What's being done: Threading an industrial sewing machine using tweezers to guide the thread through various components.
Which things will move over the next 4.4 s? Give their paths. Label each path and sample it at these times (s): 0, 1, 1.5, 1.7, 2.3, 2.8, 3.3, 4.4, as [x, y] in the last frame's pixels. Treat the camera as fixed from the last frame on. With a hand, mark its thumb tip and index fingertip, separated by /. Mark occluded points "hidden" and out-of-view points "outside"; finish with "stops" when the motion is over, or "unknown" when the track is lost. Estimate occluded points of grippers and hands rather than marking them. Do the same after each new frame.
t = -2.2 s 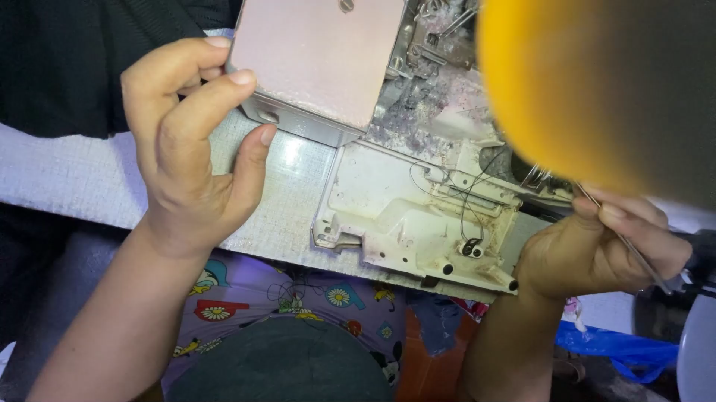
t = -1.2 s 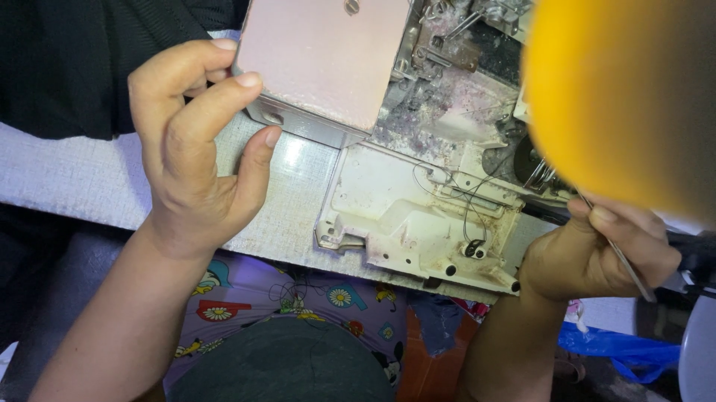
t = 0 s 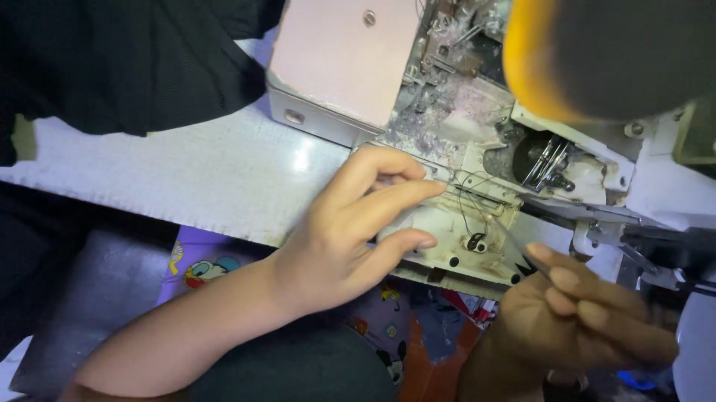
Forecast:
long metal tweezers: [548, 274] [505, 293] [597, 227] [601, 203] [599, 202] [597, 204] [588, 204] [587, 202]
black looper thread: [461, 192] [445, 200] [464, 177] [463, 175] [475, 184] [471, 184] [470, 185] [474, 179]
left hand: [432, 235]/[440, 182] [413, 197]/[424, 200] [396, 166]/[385, 165] [356, 168]/[367, 118] [360, 163]/[372, 118] [366, 163]/[371, 119] [368, 163]/[373, 119] [364, 146]/[373, 120]
right hand: [575, 292]/[603, 314] [521, 316]/[546, 324] [603, 220]/[633, 241] [595, 188]/[633, 217] [590, 173]/[599, 198] [592, 177]/[595, 198] [586, 177]/[603, 210] [590, 172]/[589, 208]

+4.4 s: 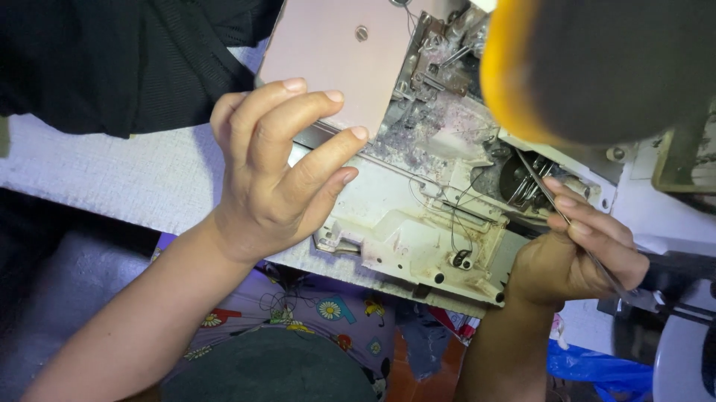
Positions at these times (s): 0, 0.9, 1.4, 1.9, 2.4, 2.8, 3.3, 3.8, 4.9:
long metal tweezers: [571, 223] [574, 218] [579, 218] [551, 228] [552, 228] [566, 232] [554, 229] [593, 221] [568, 243]
black looper thread: [461, 195] [460, 194] [460, 195] [475, 204] [471, 202] [456, 162] [446, 161] stops
left hand: [350, 159]/[360, 133] [345, 145]/[356, 132] [339, 137]/[356, 132] [339, 137]/[357, 132] [335, 132]/[356, 132] [337, 133]/[358, 131] [335, 131]/[357, 131] [337, 134]/[358, 132] [330, 131]/[359, 132]
right hand: [573, 195]/[573, 230] [563, 191]/[589, 224] [567, 203]/[601, 228] [556, 216]/[573, 234] [546, 213]/[567, 230] [560, 207]/[584, 236] [554, 214]/[579, 234] [594, 206]/[625, 223] [554, 208]/[584, 238]

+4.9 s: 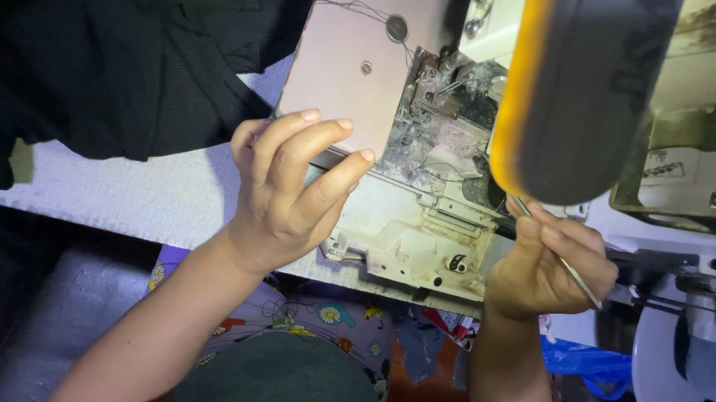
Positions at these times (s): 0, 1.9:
black looper thread: [439, 173] [268, 205]
left hand: [340, 153]/[367, 155] [10, 237]/[52, 246]
right hand: [537, 216]/[564, 241] [519, 208]/[523, 185]

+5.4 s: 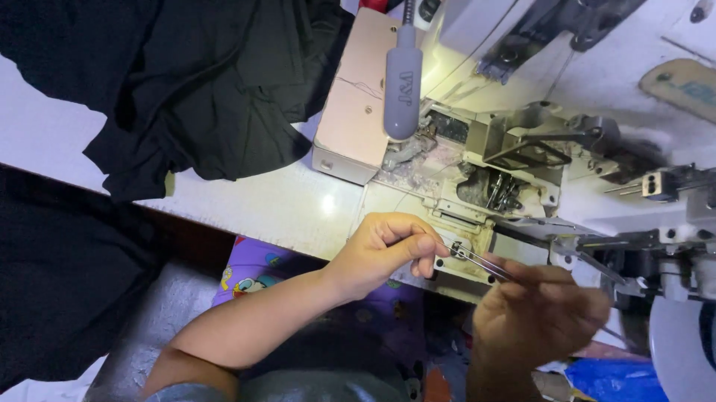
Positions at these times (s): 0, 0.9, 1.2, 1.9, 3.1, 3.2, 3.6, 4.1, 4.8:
long metal tweezers: [526, 287] [489, 294] [490, 293] [495, 285] hidden hidden [510, 287] [530, 259] [515, 280]
black looper thread: [445, 252] [420, 245] [419, 230] [430, 204] [412, 212] [413, 211] [434, 236] [392, 203] [424, 204]
left hand: [434, 240]/[444, 253] [412, 222]/[412, 211] [402, 206]/[408, 204] [411, 185]/[415, 192] [397, 200]/[406, 208] [393, 197]/[399, 207] [396, 204]/[399, 211] [381, 201]/[383, 208] [407, 205]/[408, 216]
right hand: [522, 291]/[555, 297] [472, 289]/[508, 314] [469, 285]/[502, 306] [474, 263]/[493, 277] [414, 217]/[415, 218] [427, 218]/[428, 213] [480, 272]/[491, 269] [525, 275]/[522, 245] [433, 213]/[437, 210]

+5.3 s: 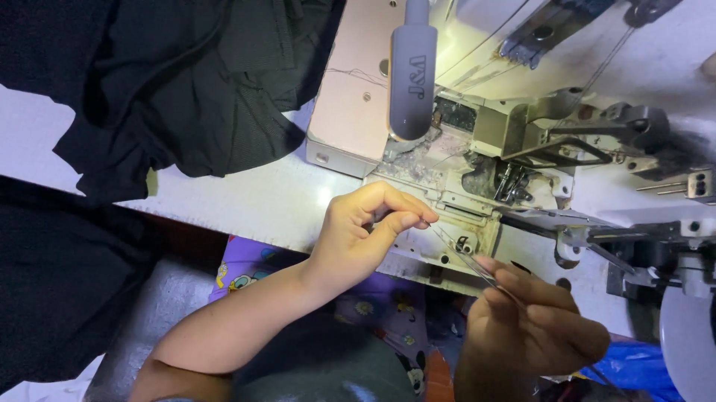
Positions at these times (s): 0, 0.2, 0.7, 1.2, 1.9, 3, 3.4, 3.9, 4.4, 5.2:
long metal tweezers: [517, 303] [508, 301] [520, 218] [538, 174] [527, 176] [526, 178] [522, 180] [518, 183] [520, 187] [523, 187]
black looper thread: [432, 226] [428, 226] [408, 196] [413, 170] stops
left hand: [416, 213]/[423, 218] [415, 214]/[425, 217] [357, 145]/[368, 116] [376, 122]/[370, 85] [359, 112]/[363, 71] [365, 108]/[368, 80] [361, 105]/[367, 79] [360, 99]/[367, 89] [361, 99]/[366, 92] [363, 108]/[364, 82]
right hand: [498, 291]/[548, 315] [477, 281]/[522, 302] [500, 210]/[532, 221] [500, 156]/[521, 162] [487, 157]/[503, 170] [495, 166]/[505, 169] [498, 167]/[503, 168] [480, 164]/[496, 168] [486, 173]/[499, 182] [485, 178]/[517, 180]

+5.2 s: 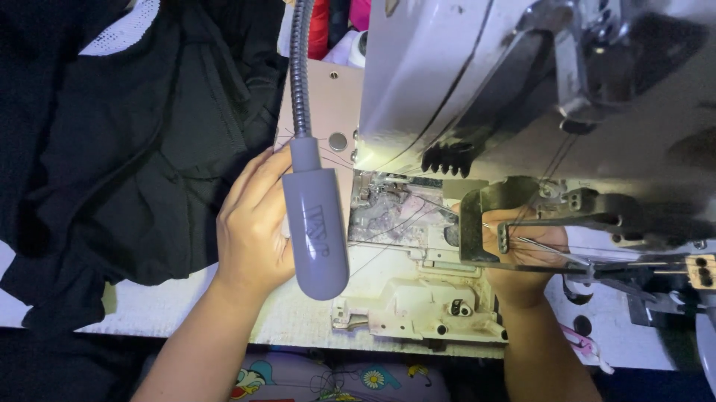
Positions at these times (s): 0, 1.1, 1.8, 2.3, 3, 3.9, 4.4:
long metal tweezers: [512, 234] [525, 231] [529, 286] [527, 232] [528, 221] [525, 221] [519, 221]
black looper thread: [394, 229] [414, 232] [422, 272] [373, 262] [407, 237] stops
black needle thread tails: [328, 152] [328, 152] [328, 152] [328, 152] [280, 157] [292, 157] [294, 157]
left hand: [313, 200]/[311, 169] [392, 231]/[389, 214] [418, 284]/[419, 266] [271, 237]/[290, 234] [277, 158]/[269, 170] [264, 152]/[279, 165] [264, 153]/[279, 165]
right hand: [470, 230]/[504, 228] [491, 231]/[528, 229] [488, 284]/[523, 283] [486, 228]/[510, 241] [475, 192]/[502, 200] [464, 201]/[488, 211] [461, 205]/[485, 216]

